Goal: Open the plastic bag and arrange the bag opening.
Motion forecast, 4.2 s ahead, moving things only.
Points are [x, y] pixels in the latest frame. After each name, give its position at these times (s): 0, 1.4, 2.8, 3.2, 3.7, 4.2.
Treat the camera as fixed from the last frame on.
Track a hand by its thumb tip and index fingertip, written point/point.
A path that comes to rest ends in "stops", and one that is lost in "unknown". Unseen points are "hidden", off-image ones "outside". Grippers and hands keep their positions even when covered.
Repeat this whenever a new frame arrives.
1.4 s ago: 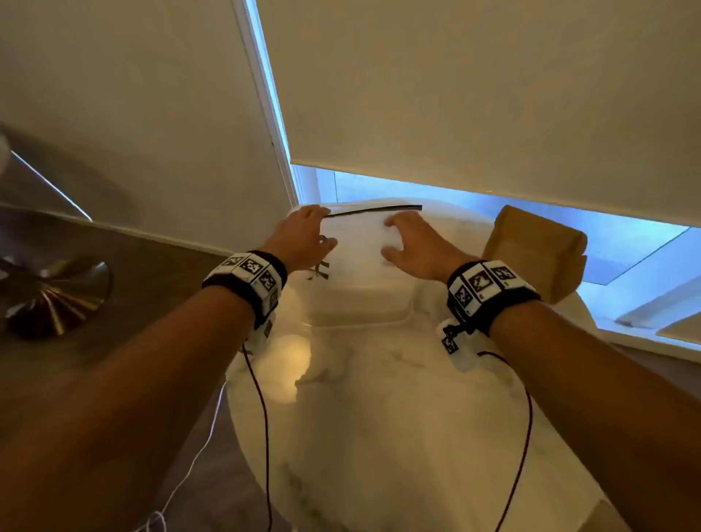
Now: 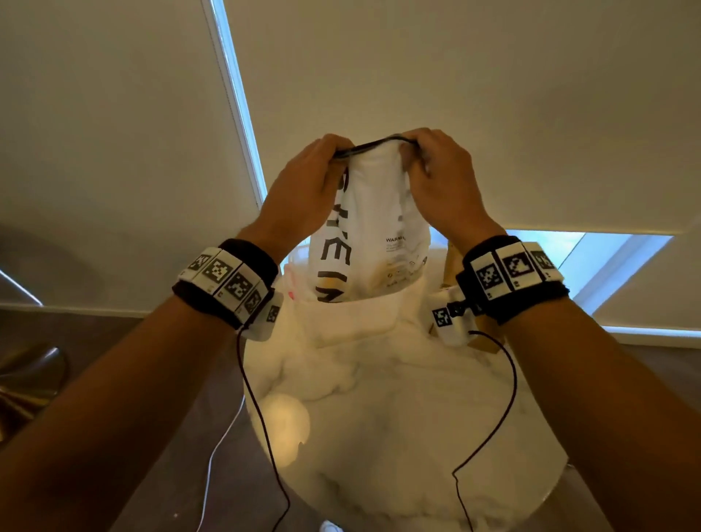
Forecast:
white plastic zip bag with black lettering: [369, 225] [415, 395] [419, 391] [420, 397] [416, 398] [419, 402]
left hand: [339, 158]/[350, 155] [383, 349]/[367, 341] [397, 339]/[396, 342] [393, 349]/[393, 351] [411, 364]/[411, 368] [380, 348]/[383, 351]
right hand: [410, 145]/[399, 145] [384, 344]/[377, 341] [467, 347]/[466, 352] [478, 350]/[474, 352] [441, 358]/[437, 370] [445, 386]/[435, 370]

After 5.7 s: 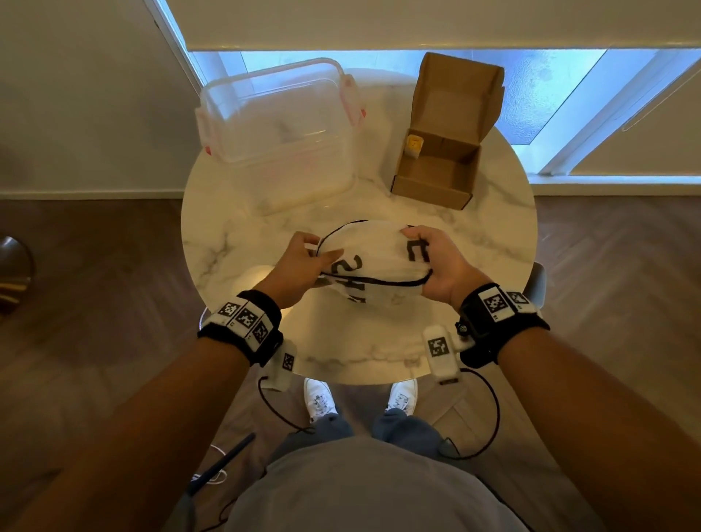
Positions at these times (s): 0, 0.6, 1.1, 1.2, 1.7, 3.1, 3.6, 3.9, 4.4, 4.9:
white plastic zip bag with black lettering: [372, 263] [374, 262] [375, 269] [379, 271] [378, 279] [385, 268] [380, 286] [386, 293] stops
left hand: [343, 250]/[325, 245] [336, 223]/[347, 235] [337, 254]/[337, 242] [342, 255]/[349, 247] [344, 253]/[351, 264] [339, 250]/[349, 250] [351, 250]/[367, 268] [350, 261]/[344, 265] [353, 245]/[367, 271] [353, 257]/[353, 271]
right hand: [401, 236]/[383, 239] [413, 241]/[395, 237] [412, 271]/[414, 234] [413, 271]/[417, 244] [410, 254]/[422, 255] [425, 242]/[413, 249] [415, 278]/[404, 273] [417, 269]/[411, 279] [415, 273]/[414, 284] [410, 268]/[399, 275]

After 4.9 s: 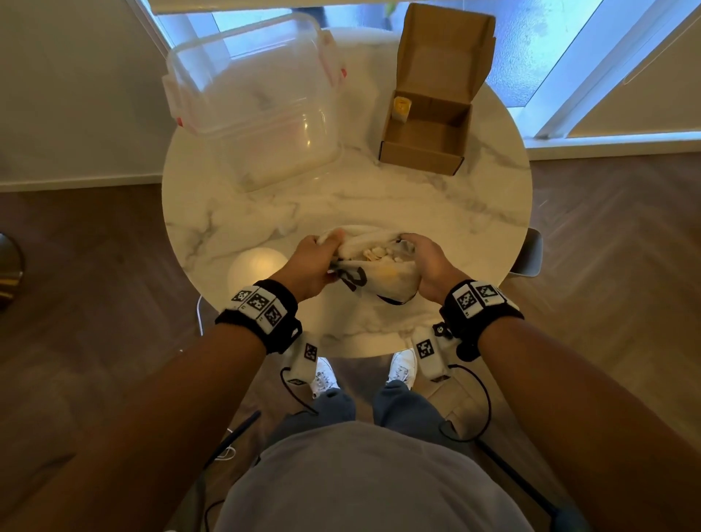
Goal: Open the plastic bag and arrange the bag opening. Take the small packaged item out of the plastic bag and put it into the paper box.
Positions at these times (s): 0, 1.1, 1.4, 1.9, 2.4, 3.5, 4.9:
white plastic zip bag with black lettering: [376, 264] [374, 261] [374, 268] [363, 268] [366, 261] [378, 256] [368, 202]
left hand: [341, 228]/[342, 243] [342, 268]/[331, 263] [346, 257]/[351, 264] [347, 268]/[323, 252] [324, 259]/[335, 252] [336, 230]/[344, 235] [344, 201]/[340, 175]
right hand: [400, 237]/[390, 245] [401, 276]/[404, 263] [412, 250]/[402, 264] [387, 268]/[389, 261] [396, 262]/[407, 240] [417, 269]/[417, 253] [395, 204]/[390, 181]

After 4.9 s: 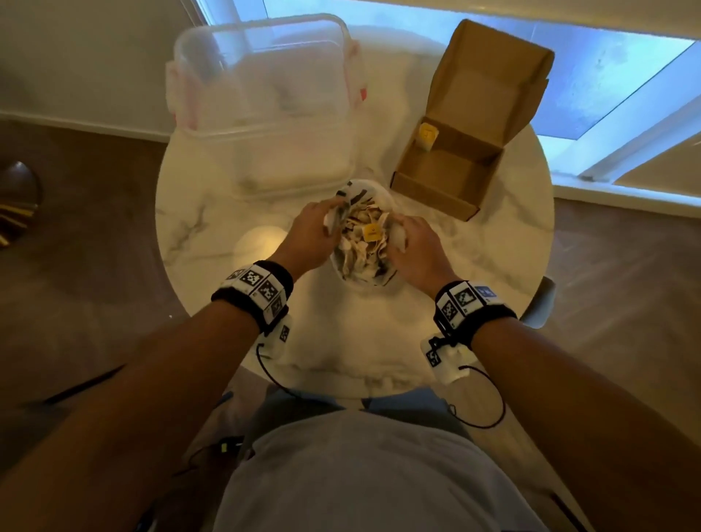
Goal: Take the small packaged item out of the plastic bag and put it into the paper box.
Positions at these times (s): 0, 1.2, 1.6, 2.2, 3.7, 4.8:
tea bag with yellow tag: [371, 233] [371, 238] [375, 238] [378, 237] [442, 163] [422, 152]
left hand: [339, 229]/[342, 200] [371, 240]/[359, 230] [339, 262]/[353, 247] [341, 266]/[350, 255] [405, 179]/[410, 172] [401, 189]/[412, 190]
right hand: [392, 245]/[393, 217] [378, 226]/[370, 249] [385, 235]/[384, 235] [379, 238]/[376, 230] [441, 166]/[446, 163] [422, 160]/[425, 155]

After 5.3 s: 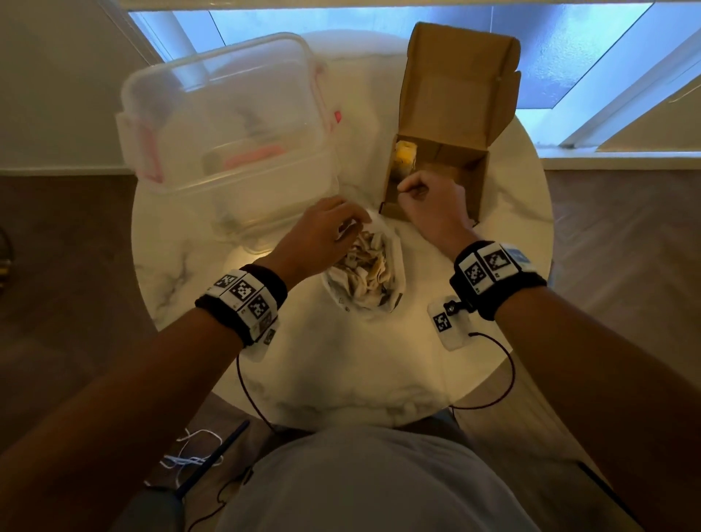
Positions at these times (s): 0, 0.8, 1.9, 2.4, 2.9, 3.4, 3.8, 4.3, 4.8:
tea bag with yellow tag: hidden hidden [389, 261] [389, 260] [381, 259] [367, 260] [363, 262] [376, 247] [383, 253]
left hand: [358, 228]/[365, 221] [341, 279]/[338, 271] [362, 283]/[366, 271] [346, 256]/[356, 254] [346, 253]/[351, 243] [356, 247]/[358, 242] [365, 252]/[361, 236] [354, 269]/[356, 263] [339, 258]/[345, 257]
right hand: [405, 192]/[398, 188] [371, 258]/[364, 268] [387, 255]/[390, 250] [390, 252]/[393, 250] [383, 253]/[396, 246] [374, 256]/[378, 244] [366, 262]/[368, 247] [384, 238]/[385, 230] [391, 243]/[392, 235]

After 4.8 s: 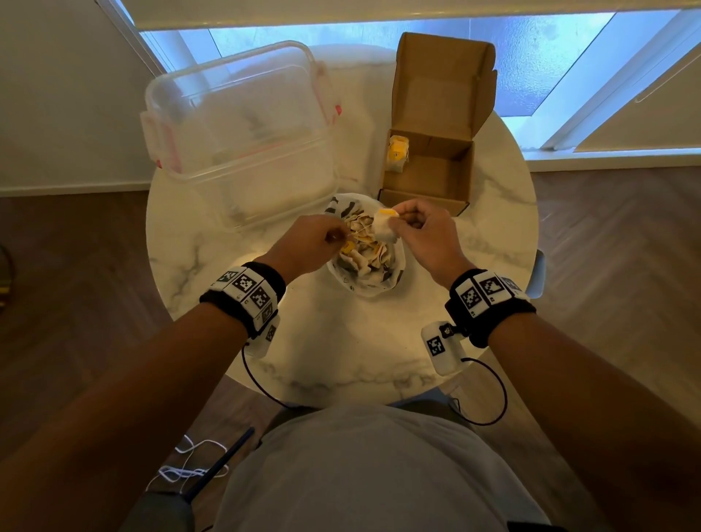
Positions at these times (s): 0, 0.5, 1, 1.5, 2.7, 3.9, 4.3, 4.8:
tea bag with yellow tag: [384, 223] [372, 235] [384, 223] [414, 156] [396, 158] [393, 172] stops
left hand: [344, 238]/[349, 237] [365, 231]/[364, 216] [378, 219]/[375, 206] [387, 191]/[392, 184] [389, 188]/[394, 179] [351, 246]/[363, 243] [359, 249]/[365, 243] [352, 270]/[355, 254]
right hand: [390, 221]/[392, 213] [379, 236]/[377, 225] [385, 223]/[386, 215] [413, 151]/[417, 149] [406, 165]/[405, 161] [379, 248]/[372, 252] [379, 261]/[381, 242] [384, 246]/[388, 251]

